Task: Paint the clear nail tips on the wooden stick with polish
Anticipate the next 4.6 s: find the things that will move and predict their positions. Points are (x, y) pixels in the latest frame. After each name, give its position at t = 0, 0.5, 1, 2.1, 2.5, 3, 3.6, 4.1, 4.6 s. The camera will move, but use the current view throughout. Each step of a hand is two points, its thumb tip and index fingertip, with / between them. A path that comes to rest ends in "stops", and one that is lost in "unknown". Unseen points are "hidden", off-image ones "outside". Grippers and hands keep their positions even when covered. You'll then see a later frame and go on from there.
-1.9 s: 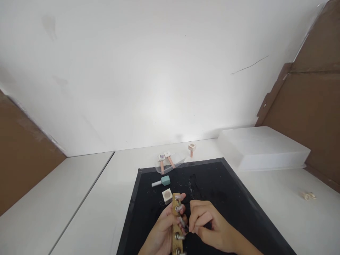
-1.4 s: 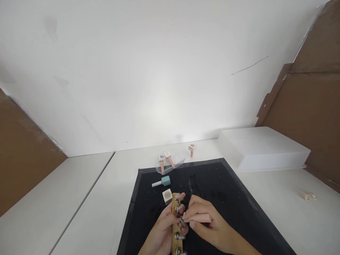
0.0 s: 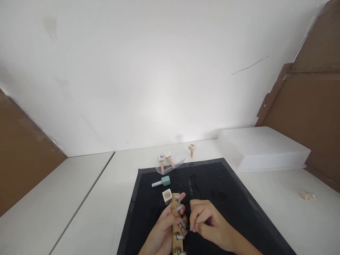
pink-handled nail polish brush: (201, 219) (198, 212) (199, 217) (197, 215) (198, 212) (196, 215) (197, 214) (199, 212) (199, 215)
left hand: (182, 220)/(183, 195) (181, 221)/(182, 196) (180, 222)/(183, 195) (181, 225)/(183, 193) (180, 224)/(182, 193) (180, 224)/(180, 189) stops
right hand: (193, 225)/(191, 240) (191, 214)/(186, 220) (191, 223)/(190, 236) (191, 217)/(193, 230) (191, 212)/(191, 224) (189, 217)/(189, 229) (189, 217)/(188, 226) (191, 216)/(193, 229) (193, 220)/(197, 235)

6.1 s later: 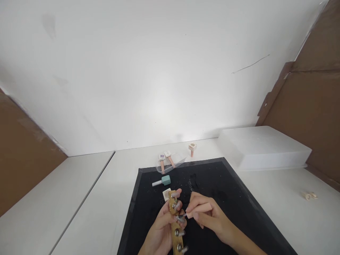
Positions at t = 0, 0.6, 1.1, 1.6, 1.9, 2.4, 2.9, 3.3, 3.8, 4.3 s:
right hand: (191, 214)/(187, 217) (190, 215)/(184, 217) (191, 212)/(187, 218) (193, 219)/(194, 231) (192, 214)/(196, 230) (192, 210)/(190, 223) (193, 210)/(191, 223) (191, 211)/(188, 223) (189, 214)/(186, 222) (189, 217)/(188, 226)

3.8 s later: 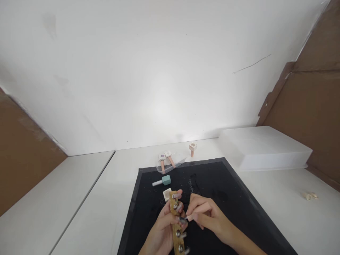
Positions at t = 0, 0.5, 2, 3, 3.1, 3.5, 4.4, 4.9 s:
right hand: (189, 215)/(186, 222) (190, 218)/(188, 226) (188, 217)/(191, 225) (186, 212)/(194, 215) (188, 213)/(192, 214) (191, 209)/(194, 221) (189, 214)/(190, 222) (189, 214)/(193, 225)

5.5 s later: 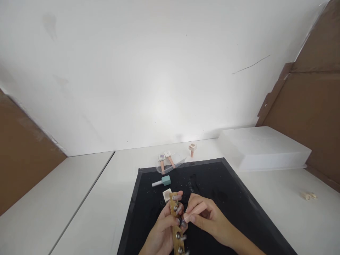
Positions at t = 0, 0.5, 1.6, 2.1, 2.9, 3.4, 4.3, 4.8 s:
right hand: (190, 216)/(189, 224) (190, 219)/(186, 220) (189, 213)/(188, 221) (187, 213)/(195, 223) (188, 218)/(194, 228) (190, 211)/(189, 220) (191, 214)/(198, 227) (188, 218)/(189, 226)

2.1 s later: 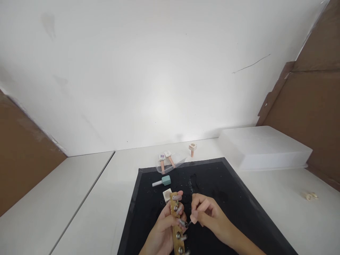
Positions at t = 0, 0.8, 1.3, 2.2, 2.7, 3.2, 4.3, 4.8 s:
right hand: (188, 213)/(195, 223) (189, 218)/(195, 227) (191, 211)/(190, 219) (192, 214)/(199, 226) (189, 218)/(190, 226) (190, 218)/(197, 230) stops

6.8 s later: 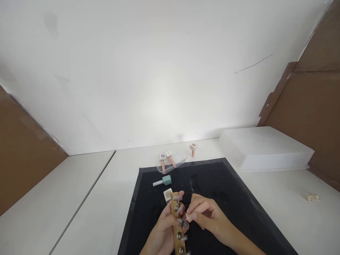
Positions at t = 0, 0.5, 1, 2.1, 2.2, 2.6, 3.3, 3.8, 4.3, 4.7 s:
right hand: (191, 214)/(188, 221) (192, 212)/(192, 226) (190, 215)/(196, 230) (191, 216)/(188, 225) (191, 216)/(189, 226) (192, 216)/(193, 226) (192, 220)/(186, 219) (191, 214)/(191, 226) (190, 215)/(194, 227) (191, 216)/(186, 217)

